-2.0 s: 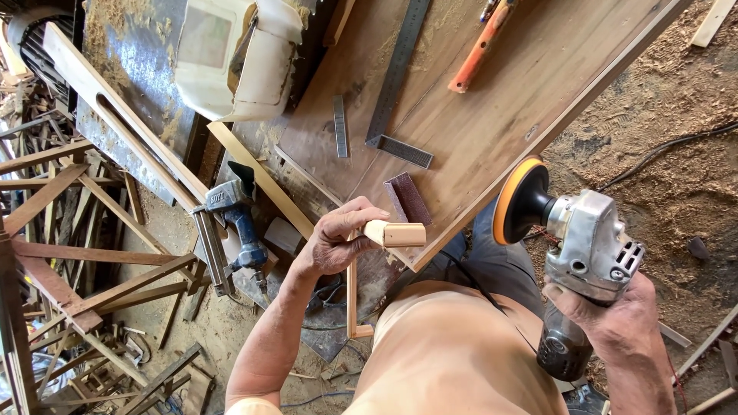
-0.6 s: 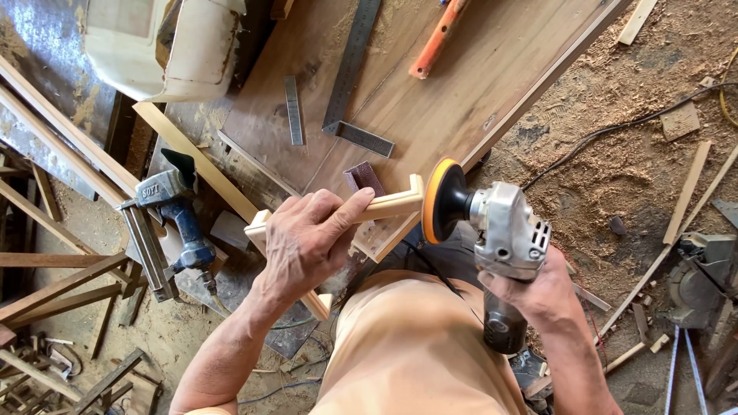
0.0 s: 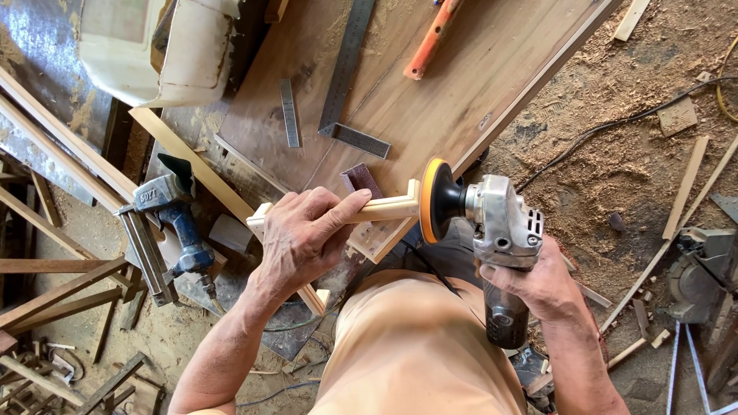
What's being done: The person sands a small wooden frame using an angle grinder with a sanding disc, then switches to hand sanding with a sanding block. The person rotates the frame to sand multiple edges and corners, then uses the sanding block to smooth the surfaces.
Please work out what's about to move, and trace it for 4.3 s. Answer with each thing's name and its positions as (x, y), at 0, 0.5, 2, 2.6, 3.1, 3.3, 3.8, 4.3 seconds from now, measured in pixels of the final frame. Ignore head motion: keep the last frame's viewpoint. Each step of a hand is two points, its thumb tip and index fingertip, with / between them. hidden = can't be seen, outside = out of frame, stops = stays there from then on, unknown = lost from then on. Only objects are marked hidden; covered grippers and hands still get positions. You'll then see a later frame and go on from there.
small L-shaped wooden frame: (357, 213) (354, 198) (359, 219) (357, 221) (361, 222) (360, 222) (358, 210) (358, 205)
left hand: (350, 212)/(370, 194) (346, 204)/(354, 177) (351, 220)/(365, 200) (357, 222)/(367, 202) (360, 222)/(371, 204) (359, 220)/(371, 204) (351, 214)/(363, 195) (349, 211)/(363, 187)
right hand: (476, 279)/(486, 256) (477, 268)/(494, 247) (480, 283)/(485, 258) (488, 284)/(491, 253) (480, 284)/(482, 254) (479, 284)/(481, 255) (470, 270)/(483, 251) (466, 272)/(474, 246)

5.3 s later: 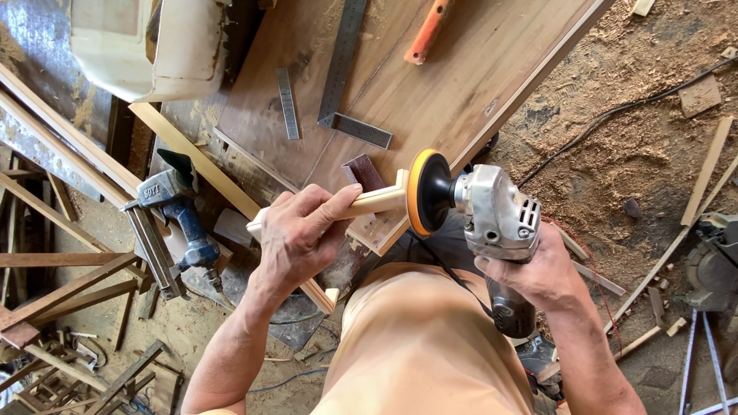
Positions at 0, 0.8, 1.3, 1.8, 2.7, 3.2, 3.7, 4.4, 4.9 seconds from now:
angle grinder with orange sanding disc: (494, 217) (463, 219) (464, 213) (481, 209) (487, 215) (473, 217) (592, 219) outside outside
small L-shaped wooden frame: (353, 207) (352, 190) (354, 188) (351, 191) (350, 205) (339, 196) (190, 307) (242, 215) (259, 139)
left hand: (349, 210)/(360, 191) (343, 202)/(352, 174) (340, 200)/(353, 172) (345, 200)/(357, 174) (347, 209)/(358, 189) (331, 204)/(340, 179) (239, 268)/(248, 229) (267, 106)/(273, 79) outside/(474, 4)
right hand: (476, 271)/(483, 245) (442, 250)/(481, 233) (444, 244)/(481, 230) (455, 254)/(470, 228) (473, 271)/(475, 242) (452, 263)/(475, 242) (555, 245)/(568, 227) outside outside

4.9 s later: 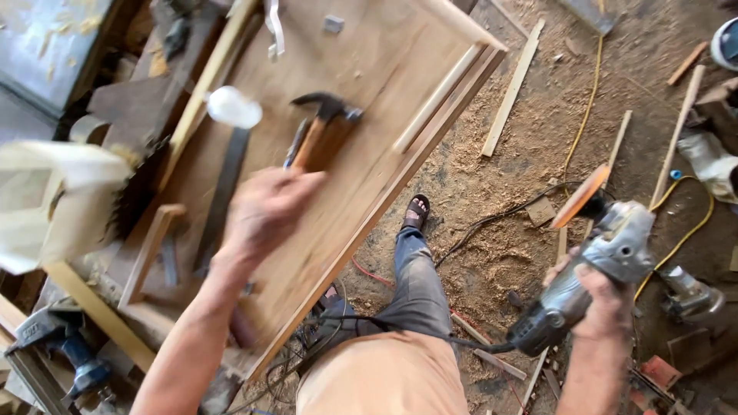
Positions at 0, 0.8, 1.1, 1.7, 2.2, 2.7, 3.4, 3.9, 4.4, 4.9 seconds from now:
angle grinder with orange sanding disc: (602, 254) (592, 182) (577, 224) (485, 241) (450, 249) (432, 256) (440, 255) (449, 250) (437, 247) (435, 250)
small L-shaped wooden frame: (455, 75) (403, 166) (307, 290) (253, 303) (223, 321) (222, 328) (232, 329) (231, 330) (227, 324) (227, 318)
left hand: (320, 173)/(291, 208) (394, 206)/(404, 195) (279, 299)/(291, 301) (320, 278)/(318, 255) (308, 289)/(308, 267) (311, 291)/(313, 263) (321, 284)/(319, 258) (320, 285)/(319, 259) stops
right hand: (578, 273)/(577, 253) (579, 202)/(584, 172) (556, 249)/(560, 217) (462, 276)/(470, 257) (434, 293)/(438, 272) (417, 298)/(422, 276) (426, 295)/(429, 276) (441, 293)/(444, 277) (425, 296)/(430, 266) (425, 300)/(424, 262)

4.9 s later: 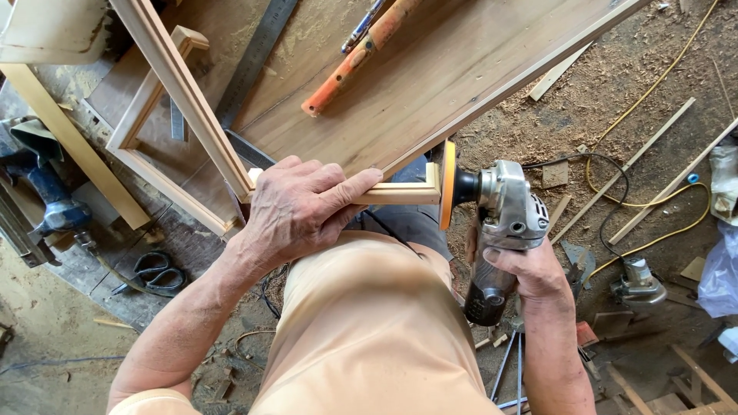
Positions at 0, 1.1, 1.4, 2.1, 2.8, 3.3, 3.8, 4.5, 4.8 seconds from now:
angle grinder with orange sanding disc: (505, 212) (512, 220) (528, 217) (503, 211) (515, 212) (500, 217) (503, 214) (494, 209) (503, 209)
small L-shaped wooden frame: (242, 188) (237, 218) (243, 222) (245, 223) (256, 186) (269, 182) (256, 193) (253, 217) (251, 196)
left hand: (364, 200)/(383, 174) (366, 202)/(382, 167) (361, 197)/(375, 161) (361, 194)/(376, 163) (362, 202)/(380, 176) (372, 205)/(389, 183) (366, 203)/(384, 176) (369, 185)/(383, 157) (367, 196)/(382, 170)
right hand: (466, 258)/(483, 217) (467, 253)/(480, 240) (483, 243)/(499, 231) (463, 241)/(481, 231) (472, 259)/(489, 223) (473, 265)/(486, 240) (470, 258)/(485, 238) (454, 239)/(476, 219) (467, 248)/(484, 230)

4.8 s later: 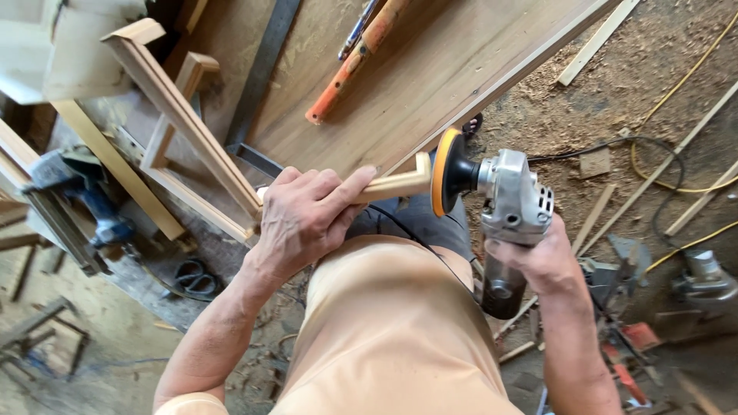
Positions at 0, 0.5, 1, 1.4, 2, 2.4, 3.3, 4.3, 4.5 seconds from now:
angle grinder with orange sanding disc: (511, 203) (505, 199) (478, 201) (476, 197) (544, 189) (546, 188) (532, 189) (523, 189) (510, 189)
small L-shaped wooden frame: (250, 205) (240, 176) (238, 178) (225, 191) (251, 177) (274, 200) (252, 173) (245, 173) (246, 176)
left hand: (363, 198)/(374, 172) (335, 205)/(343, 173) (339, 199)/(349, 173) (334, 189)/(342, 163) (314, 229)/(316, 221) (286, 140)/(270, 99) (363, 160)/(389, 128) (358, 156)/(380, 125) (358, 160)/(380, 129)
right hand: (475, 246)/(492, 226) (475, 251)/(487, 220) (458, 254)/(466, 232) (457, 240)/(464, 216) (507, 225)/(519, 205) (509, 223)/(518, 207) (488, 224)/(502, 206) (473, 223)/(491, 204) (474, 224)/(486, 209)

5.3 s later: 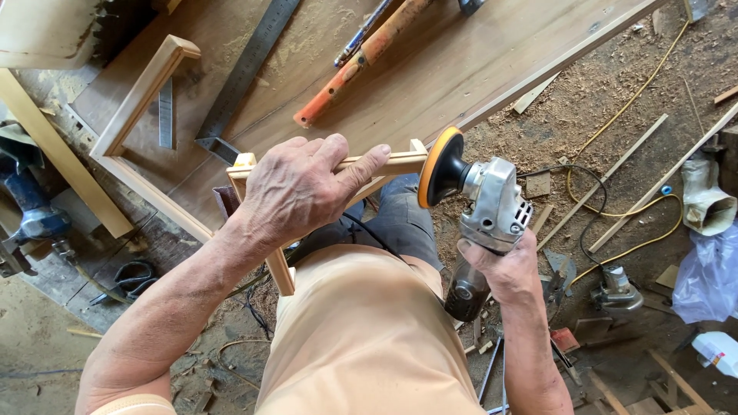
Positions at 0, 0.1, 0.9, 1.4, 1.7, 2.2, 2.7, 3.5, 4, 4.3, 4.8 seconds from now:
small L-shaped wooden frame: (240, 179) (240, 178) (254, 171) (241, 177) (238, 193) (245, 200) (249, 196) (263, 176) (245, 199) (245, 201) (244, 179)
left hand: (358, 172)/(387, 149) (359, 174)/(388, 151) (370, 187)/(403, 169) (363, 182)/(394, 157) (359, 175)/(388, 150) (356, 173)/(386, 146) (369, 185)/(395, 162) (372, 194)/(402, 171) (357, 179)/(385, 154) (355, 172)/(383, 144) (359, 172)/(382, 142)
right hand: (454, 239)/(466, 228) (460, 246)/(472, 230) (455, 260)/(472, 216) (458, 251)/(473, 219) (449, 247)/(467, 224) (441, 245)/(462, 226) (454, 246)/(470, 231) (457, 258)/(477, 217) (441, 240)/(465, 221) (443, 234)/(463, 224) (467, 238)/(479, 219)

